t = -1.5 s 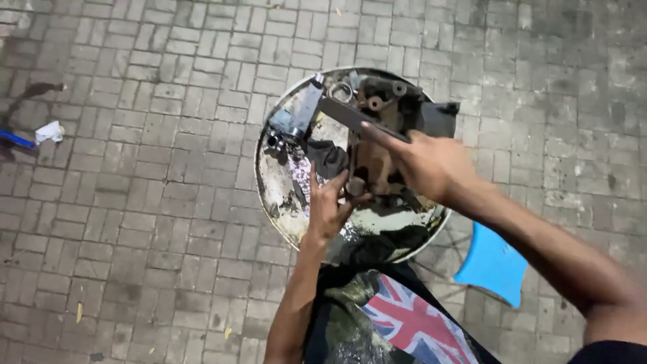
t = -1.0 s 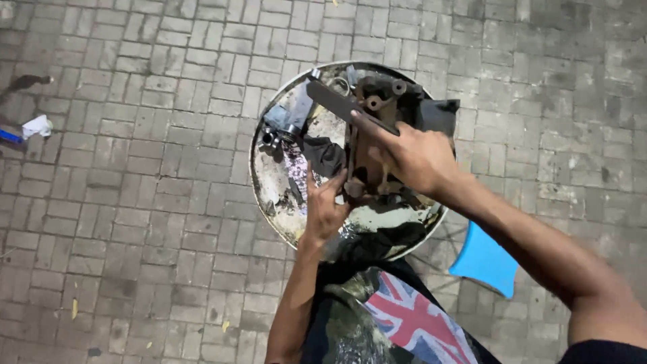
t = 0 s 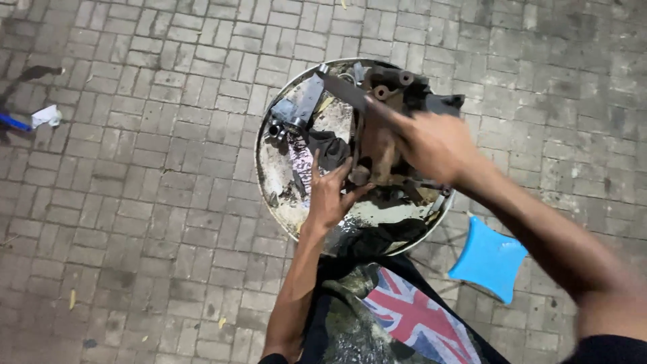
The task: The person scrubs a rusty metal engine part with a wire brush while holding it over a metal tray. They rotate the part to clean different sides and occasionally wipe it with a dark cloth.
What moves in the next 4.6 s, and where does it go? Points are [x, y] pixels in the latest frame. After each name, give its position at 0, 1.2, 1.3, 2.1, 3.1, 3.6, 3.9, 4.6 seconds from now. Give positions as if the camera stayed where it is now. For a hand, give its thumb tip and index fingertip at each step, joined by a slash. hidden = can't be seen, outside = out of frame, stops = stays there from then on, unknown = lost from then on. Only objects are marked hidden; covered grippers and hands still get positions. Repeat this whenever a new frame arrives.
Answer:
wire brush: [372, 108] [368, 121] [391, 138] [387, 146] [412, 111] [401, 127] [386, 122] [384, 115]
left hand: [378, 188]/[357, 164] [376, 187]/[355, 177] [376, 188]/[354, 178] [377, 190]/[363, 166] [370, 188]/[358, 152] [378, 190]/[359, 165] [377, 189]/[359, 172] [381, 191]/[363, 176]
right hand: [389, 133]/[371, 114] [374, 152]/[363, 128] [410, 163]/[381, 129] [414, 167]/[380, 136] [435, 149]/[421, 98] [421, 155]/[403, 119] [407, 150]/[389, 118] [405, 150]/[385, 114]

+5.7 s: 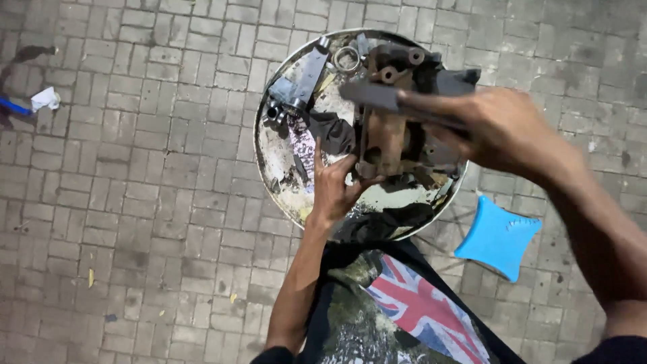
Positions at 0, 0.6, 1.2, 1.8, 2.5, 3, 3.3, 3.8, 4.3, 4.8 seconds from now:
wire brush: [406, 104] [374, 97] [405, 104] [433, 71] [522, 171] [526, 118] [518, 103] [514, 104] [500, 97] [503, 101]
dark cloth: [379, 222] [379, 222] [379, 222] [379, 222] [392, 224] [348, 232] [315, 172] [362, 94] [368, 137] [365, 94]
left hand: [385, 178]/[364, 167] [370, 179]/[365, 155] [386, 179]/[366, 159] [384, 181]/[358, 143] [358, 219]/[365, 210] [313, 230]/[309, 221] [378, 201]/[363, 172] [406, 147]/[375, 120] [399, 188]/[372, 164] [398, 141]/[377, 125]
right hand: [434, 127]/[403, 99] [393, 119]/[369, 91] [430, 119]/[398, 86] [463, 111]/[446, 64] [512, 207]/[510, 186] [525, 152]/[516, 138] [517, 137]/[509, 124] [514, 134]/[508, 124] [504, 128]/[497, 119] [504, 133]/[497, 124]

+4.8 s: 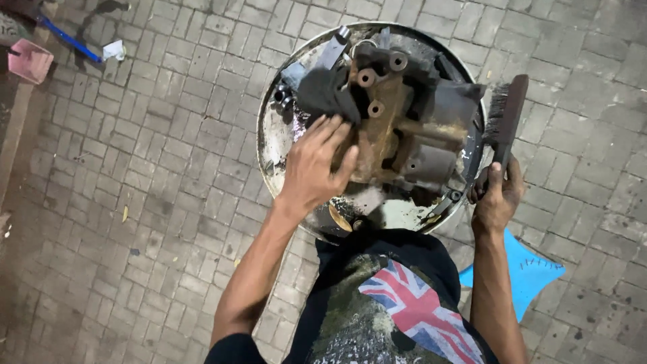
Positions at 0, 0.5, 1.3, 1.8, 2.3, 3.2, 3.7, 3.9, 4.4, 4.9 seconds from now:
wire brush: [505, 127] [515, 125] [511, 133] [500, 126] [439, 126] [424, 143] [388, 114] [392, 115] [362, 99] [612, 135]
dark cloth: [326, 95] [335, 123] [339, 90] [332, 90] [328, 137] [322, 139] stops
left hand: [356, 150]/[349, 129] [346, 159]/[345, 140] [361, 134]/[354, 102] [350, 133]/[349, 93] [308, 143]/[318, 135] [366, 173]/[337, 140] [359, 159]/[346, 139] [354, 157]/[341, 136] [352, 155]/[352, 147] [350, 158]/[333, 131]
right hand: [499, 163]/[495, 152] [507, 163]/[503, 150] [502, 169]/[501, 153] [494, 163]/[493, 148] [462, 173]/[456, 139] [449, 177]/[436, 144] [416, 143]/[388, 117] [424, 140]/[400, 113] [396, 117]/[365, 95] [582, 189]/[592, 160]

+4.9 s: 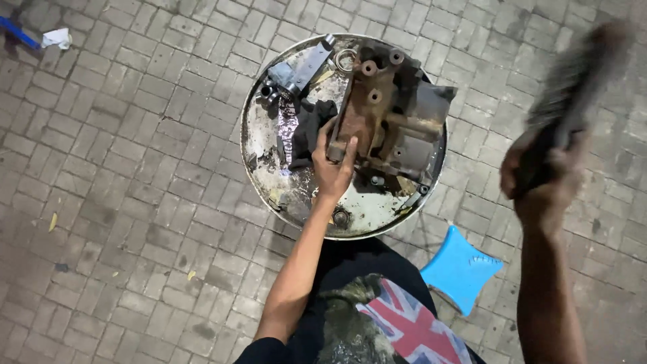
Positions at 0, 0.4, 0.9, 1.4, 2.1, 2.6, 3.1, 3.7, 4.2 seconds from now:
wire brush: [568, 111] [396, 110] [377, 88] [380, 95] [380, 100] [407, 90] [410, 89] [397, 88] [401, 97]
left hand: [354, 141]/[337, 119] [362, 143]/[350, 126] [353, 130]/[347, 125] [344, 137]/[334, 138] [344, 134]/[339, 132] [340, 136]/[340, 135] [339, 141]/[342, 140] stops
right hand: [549, 153]/[555, 131] [415, 135]/[390, 112] [406, 105]/[373, 95] [418, 108]/[385, 106] [412, 109]/[374, 96] [443, 87]/[402, 88] [443, 99]/[404, 89] [424, 114]/[390, 88] [424, 117]/[395, 96]

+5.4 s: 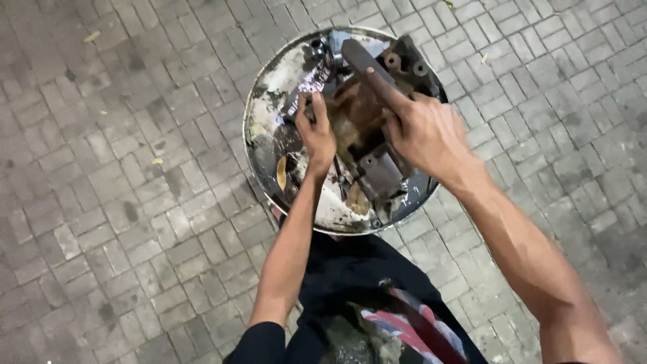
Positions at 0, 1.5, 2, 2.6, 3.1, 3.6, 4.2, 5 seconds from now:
wire brush: [376, 81] [392, 105] [373, 67] [386, 116] [377, 80] [368, 71] [370, 78] [372, 67]
rusty metal engine part: [376, 121] [377, 110] [377, 115] [376, 115] [375, 110] [366, 108] [376, 120] [376, 108]
left hand: [318, 100]/[302, 91] [318, 91]/[323, 97] [324, 101]/[317, 99] [319, 91]/[322, 102] [318, 87]/[322, 100] [320, 87]/[319, 102] [326, 104]/[316, 100] [319, 93]/[322, 103]
right hand: [402, 111]/[378, 68] [383, 150]/[385, 108] [366, 110]/[367, 70] [378, 156]/[383, 115] [371, 122]/[370, 80] [362, 119]/[362, 94] [371, 119]/[365, 84] [372, 108]/[365, 73]

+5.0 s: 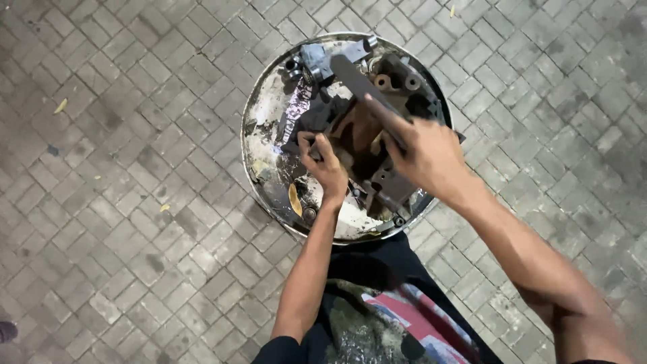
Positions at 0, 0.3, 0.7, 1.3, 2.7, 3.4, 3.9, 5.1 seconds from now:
wire brush: [370, 101] [376, 116] [371, 108] [400, 136] [376, 99] [382, 113] [393, 117] [410, 141]
left hand: [323, 135]/[327, 142] [324, 135]/[327, 146] [326, 137]/[325, 140] [324, 135]/[327, 143] [323, 138]/[326, 144] [325, 137]/[327, 142] [323, 135]/[327, 142] [329, 139]/[333, 154]
right hand: [381, 140]/[365, 109] [391, 154]/[369, 121] [386, 145]/[366, 113] [414, 174]/[393, 137] [393, 138]/[380, 108] [394, 148]/[383, 118] [403, 153]/[393, 118] [427, 178]/[415, 145]

